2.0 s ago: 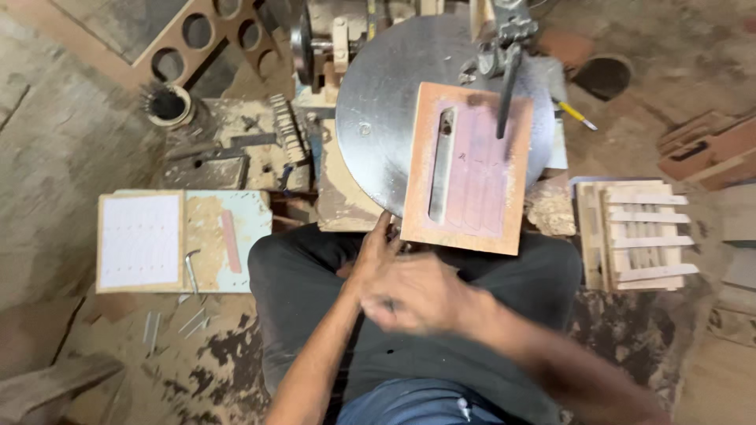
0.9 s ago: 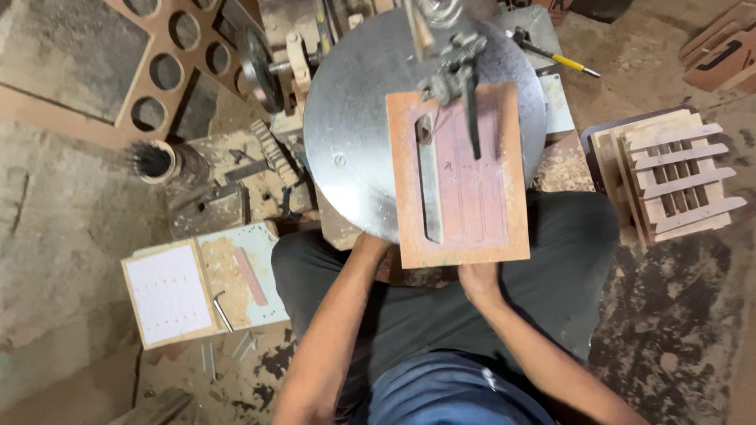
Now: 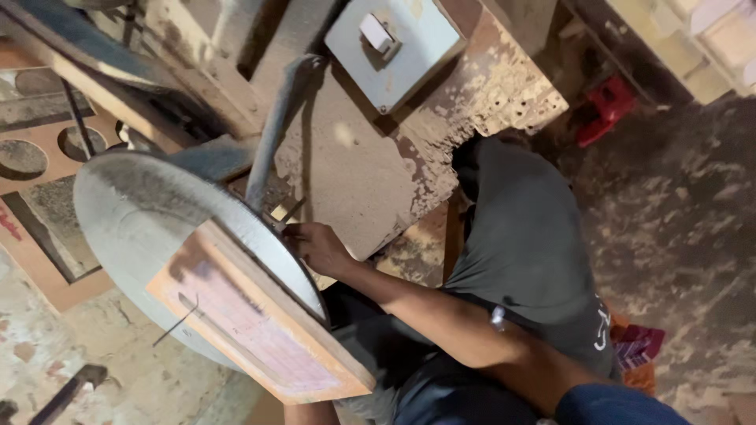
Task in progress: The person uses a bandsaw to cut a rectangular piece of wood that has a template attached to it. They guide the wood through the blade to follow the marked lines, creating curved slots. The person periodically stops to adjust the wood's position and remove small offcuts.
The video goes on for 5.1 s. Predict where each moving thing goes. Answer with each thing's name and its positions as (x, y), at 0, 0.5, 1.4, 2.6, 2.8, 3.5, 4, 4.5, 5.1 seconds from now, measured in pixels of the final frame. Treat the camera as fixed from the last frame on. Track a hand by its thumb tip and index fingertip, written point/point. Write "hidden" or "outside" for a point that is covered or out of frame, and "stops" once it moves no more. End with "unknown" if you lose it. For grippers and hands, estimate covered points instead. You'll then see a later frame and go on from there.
wooden board with pink template: (260, 316) (260, 316) (260, 316) (266, 304) (278, 302) (255, 281) (174, 321) stops
thin saw blade: (175, 326) (177, 356) (180, 368) (154, 354) (154, 354) hidden hidden (195, 302) (201, 291)
left hand: (283, 326)/(283, 314) (288, 333)/(288, 323) (289, 342)/(290, 333) (238, 351)/(156, 348) (242, 346)/(169, 342) (180, 336)/(141, 321) (174, 318)/(184, 296) (180, 311)/(198, 297) (179, 305)/(201, 296)
right hand: (293, 243)/(286, 236) (282, 241)/(276, 248) (284, 248)/(284, 255) outside outside (260, 276)/(248, 241) (176, 319)/(151, 325) (179, 311)/(186, 328) (182, 304)/(193, 325)

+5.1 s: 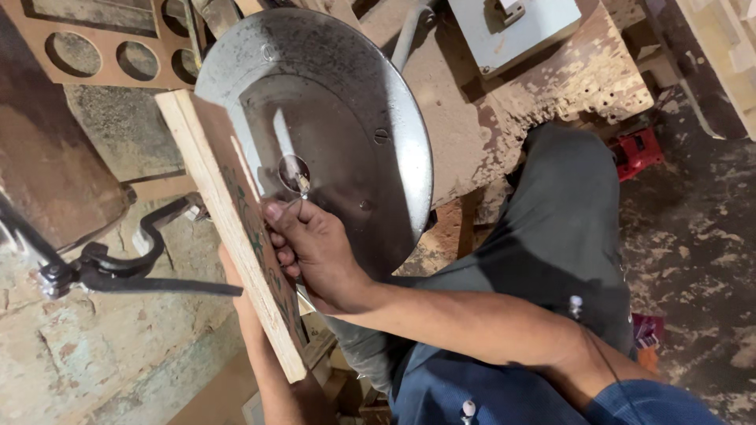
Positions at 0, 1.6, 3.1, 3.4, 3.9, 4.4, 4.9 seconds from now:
wooden board with pink template: (234, 230) (273, 220) (273, 183) (286, 189) (293, 183) (293, 182) (283, 183)
thin saw blade: (292, 203) hidden hidden hidden (326, 161) stops
left hand: (254, 212)/(273, 212) (280, 220)/(230, 175) (334, 286)/(253, 213) (331, 289)/(258, 208) (330, 293)/(262, 200) (335, 292)/(259, 207) (335, 294)/(260, 212)
right hand: (278, 206)/(276, 231) (100, 197)/(71, 155) outside (535, 83)/(518, 38) (363, 227)/(356, 181) (362, 213)/(356, 161) (354, 213)/(343, 165)

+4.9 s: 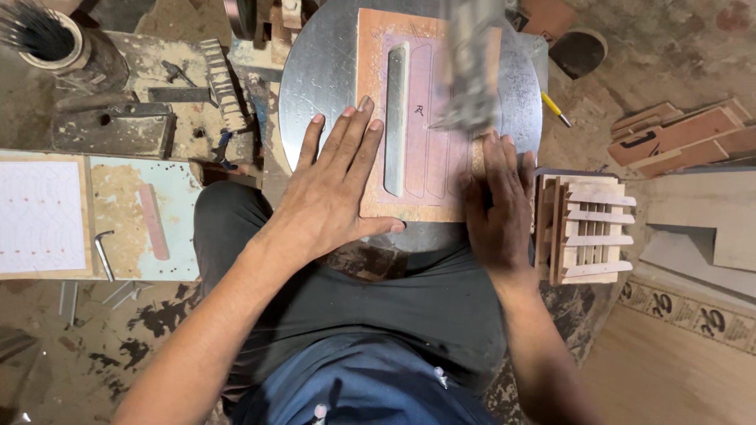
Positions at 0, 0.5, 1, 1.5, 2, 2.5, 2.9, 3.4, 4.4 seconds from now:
wooden board with pink template: (428, 117) (419, 113) (423, 113) (424, 112) (426, 111) (426, 108) (427, 103) (428, 100) (426, 94)
left hand: (402, 235)/(371, 122) (405, 228)/(372, 121) (410, 228)/(374, 122) (407, 226)/(377, 119) (406, 225)/(375, 115) (404, 223)/(373, 112) (403, 221)/(374, 108) (405, 218)/(373, 107) (404, 210)/(371, 101)
right hand: (465, 177)/(488, 140) (470, 164)/(486, 123) (475, 161)/(489, 118) (472, 164)/(488, 124) (471, 163)/(486, 123) (473, 160)/(487, 122) (473, 159)/(479, 136) (472, 155)/(486, 122) (471, 152)/(485, 120)

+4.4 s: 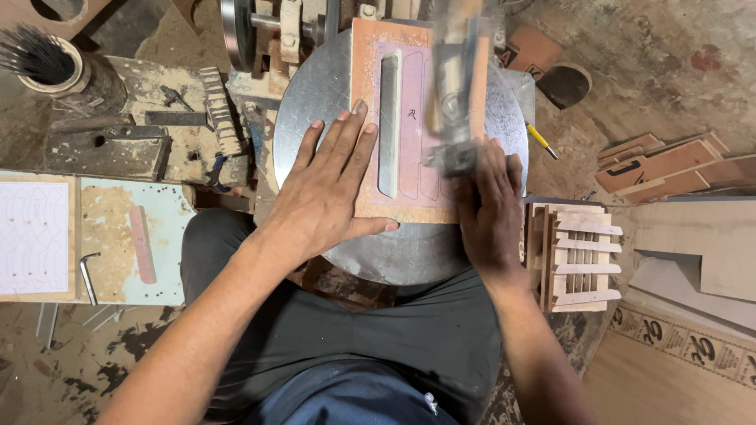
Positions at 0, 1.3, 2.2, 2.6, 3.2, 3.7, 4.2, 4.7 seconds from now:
wooden board with pink template: (418, 122) (420, 114) (421, 109) (422, 101) (394, 95) (368, 117) (354, 151) (347, 176)
left hand: (395, 233)/(365, 127) (397, 226)/(368, 117) (398, 218)/(368, 112) (397, 211)/(400, 127) (421, 211)/(387, 128) (432, 148)/(440, 93) (423, 144)/(409, 84) (419, 150)/(396, 100)
right hand: (461, 178)/(475, 147) (464, 176)/(472, 151) (467, 170)/(478, 143) (476, 166)/(479, 146) (424, 189)/(470, 145) (434, 190)/(461, 152) (440, 191)/(448, 164) (454, 174)/(447, 155)

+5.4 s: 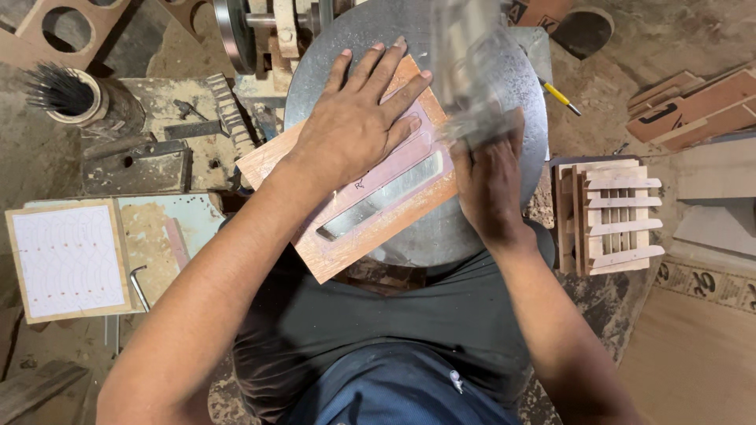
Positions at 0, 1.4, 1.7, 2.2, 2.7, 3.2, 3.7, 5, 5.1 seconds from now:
wooden board with pink template: (352, 168) (388, 189) (407, 195) (409, 193) (409, 194) (411, 192) (412, 187) (409, 175) (409, 174)
left hand: (416, 122)/(428, 74) (419, 146)/(432, 102) (423, 150)/(425, 105) (418, 146)/(412, 101) (416, 143)/(409, 98) (417, 142)/(409, 95) (416, 138)/(408, 92) (417, 126)/(406, 79) (417, 125)/(406, 78)
right hand: (458, 142)/(459, 125) (453, 184)/(473, 137) (463, 181)/(471, 131) (460, 240)/(472, 200) (468, 233)/(475, 197) (468, 229)/(475, 193) (469, 224)/(474, 190) (468, 213)/(473, 179) (469, 213)/(473, 179)

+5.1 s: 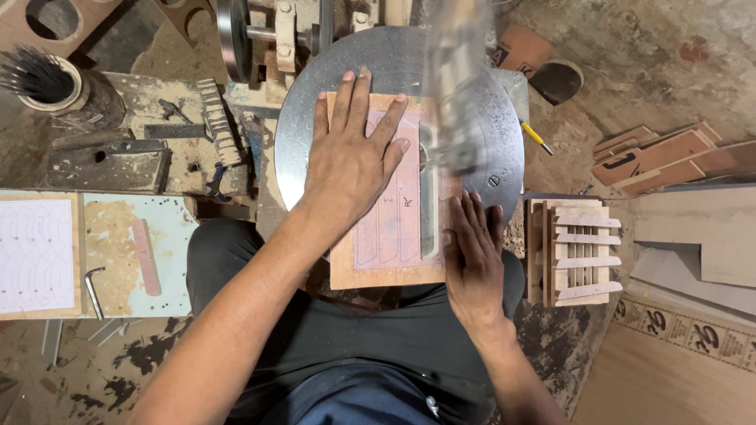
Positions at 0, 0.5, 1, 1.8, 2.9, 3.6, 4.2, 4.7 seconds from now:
wooden board with pink template: (396, 190) (395, 187) (395, 180) (395, 169) (393, 155) (395, 145) (395, 140) (395, 134)
left hand: (407, 144)/(399, 100) (406, 140)/(400, 98) (408, 135)/(400, 90) (408, 125)/(400, 80) (408, 110)/(400, 64) (410, 99)/(404, 54) (410, 93)/(405, 48) (410, 88)/(404, 44)
right hand: (450, 233)/(456, 200) (449, 229)/(455, 199) (451, 223)/(455, 194) (452, 216)/(457, 184) (450, 202)/(452, 179) (453, 195)/(453, 179) stops

